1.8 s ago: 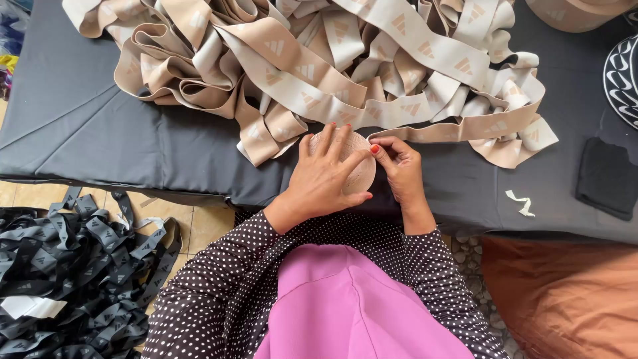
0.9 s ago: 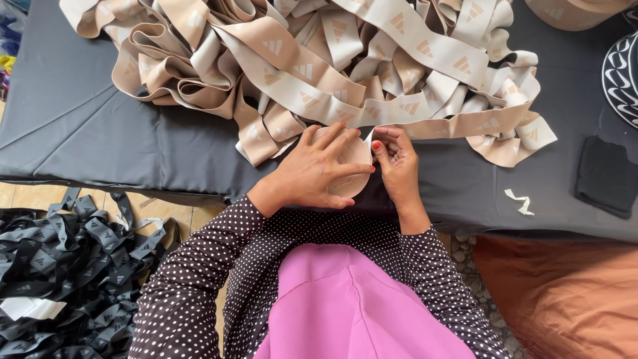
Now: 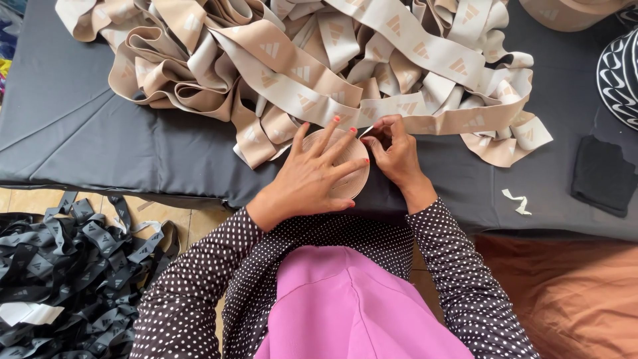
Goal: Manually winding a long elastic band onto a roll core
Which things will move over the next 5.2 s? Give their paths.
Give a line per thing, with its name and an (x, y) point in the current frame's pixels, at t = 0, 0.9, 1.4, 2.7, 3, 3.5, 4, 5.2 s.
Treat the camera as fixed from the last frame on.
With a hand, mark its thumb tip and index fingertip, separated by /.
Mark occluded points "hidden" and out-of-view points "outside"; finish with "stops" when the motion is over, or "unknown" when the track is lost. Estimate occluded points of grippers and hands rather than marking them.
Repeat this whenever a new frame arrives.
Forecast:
left hand: (350, 207)/(365, 163) (360, 199)/(373, 164) (353, 207)/(375, 177) (364, 201)/(370, 159) (355, 201)/(370, 164) (349, 202)/(369, 170) (384, 202)/(368, 152) (360, 210)/(375, 172)
right hand: (363, 137)/(375, 128) (365, 134)/(360, 132) stops

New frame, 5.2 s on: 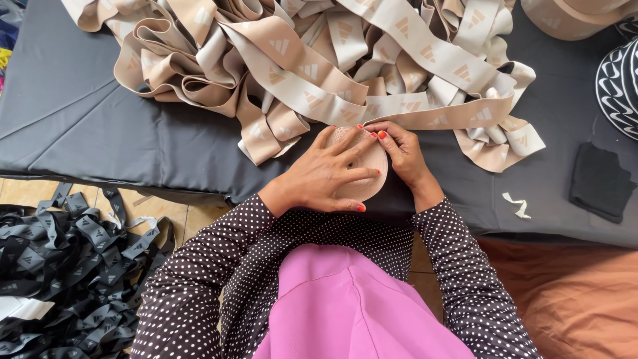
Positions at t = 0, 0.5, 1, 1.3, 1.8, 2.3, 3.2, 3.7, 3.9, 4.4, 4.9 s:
loose beige and white elastic band: (444, 117) (442, 112) (443, 111) (443, 111) (441, 109) (442, 109) (439, 109) (438, 110) (438, 110) (438, 109) (432, 103)
left hand: (365, 210)/(380, 173) (367, 203)/(381, 175) (380, 203)/(380, 170) (379, 202)/(380, 172) (358, 208)/(374, 185) (371, 187)/(366, 147) (365, 206)/(370, 155) (360, 209)/(369, 158) (361, 210)/(369, 159) (383, 199)/(372, 158) (369, 207)/(371, 166)

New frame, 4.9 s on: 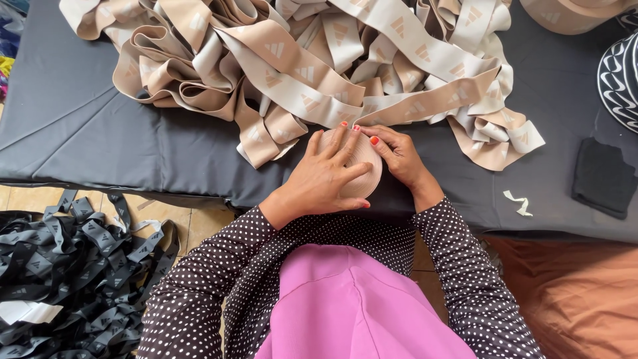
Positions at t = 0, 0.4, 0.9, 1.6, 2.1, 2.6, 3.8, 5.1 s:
loose beige and white elastic band: (429, 103) (424, 103) (420, 102) (411, 114) (411, 113) (411, 113) (411, 110) (405, 109)
left hand: (367, 208)/(368, 166) (364, 213)/(375, 159) (385, 221)/(374, 161) (363, 223)/(380, 178) (359, 215)/(379, 182) (367, 209)/(371, 169) (364, 132)/(367, 124) (239, 151)/(196, 109)

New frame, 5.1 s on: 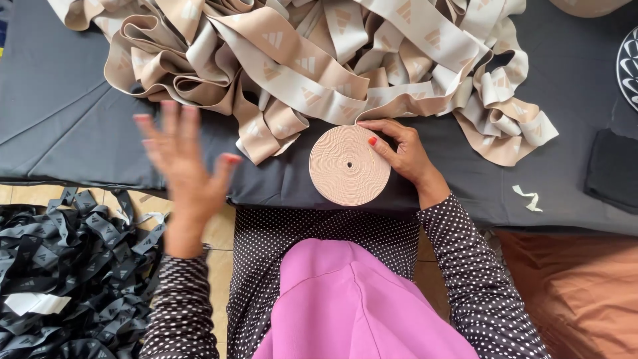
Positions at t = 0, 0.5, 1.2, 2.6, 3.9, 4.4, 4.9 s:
left hand: (235, 152)/(188, 109) (382, 199)/(361, 145) (360, 212)/(369, 156) (363, 225)/(377, 163) (367, 216)/(379, 170) (357, 207)/(379, 168) (395, 216)/(379, 167)

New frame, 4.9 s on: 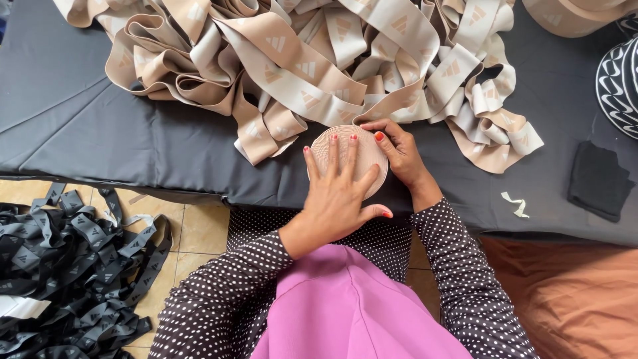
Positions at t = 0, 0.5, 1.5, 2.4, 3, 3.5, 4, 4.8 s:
loose beige and white elastic band: (401, 99) (398, 99) (396, 94) (390, 91) (391, 88) (384, 85) (379, 82) (375, 80)
left hand: (392, 215)/(377, 168) (375, 197)/(374, 171) (368, 192)/(368, 159) (364, 208)/(364, 161) (384, 195)/(369, 162) (365, 196)/(366, 167) (361, 195)/(355, 172) (357, 194)/(368, 161)

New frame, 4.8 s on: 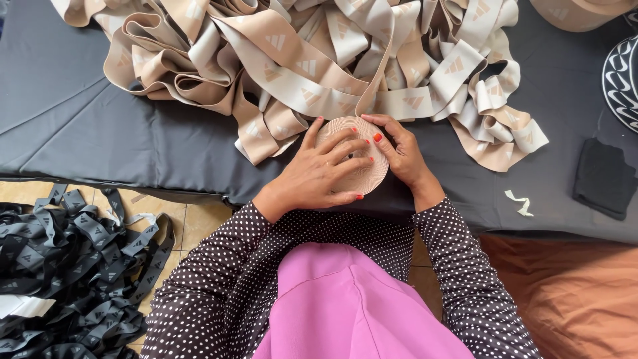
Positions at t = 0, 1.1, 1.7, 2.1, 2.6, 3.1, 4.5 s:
loose beige and white elastic band: (377, 80) (367, 73) (364, 71) (364, 73) (361, 72) (358, 72) (372, 37)
left hand: (360, 196)/(370, 162) (357, 202)/(361, 168) (359, 210)/(368, 157) (385, 183)/(370, 138) (370, 194)/(372, 151) (360, 199)/(369, 159) (358, 203)/(381, 157)
right hand: (373, 134)/(365, 120) (378, 133)/(369, 121) (375, 134)/(368, 122) (382, 130)/(368, 124) (382, 130)/(368, 126) (376, 134)/(367, 128) (376, 31)/(380, 7)

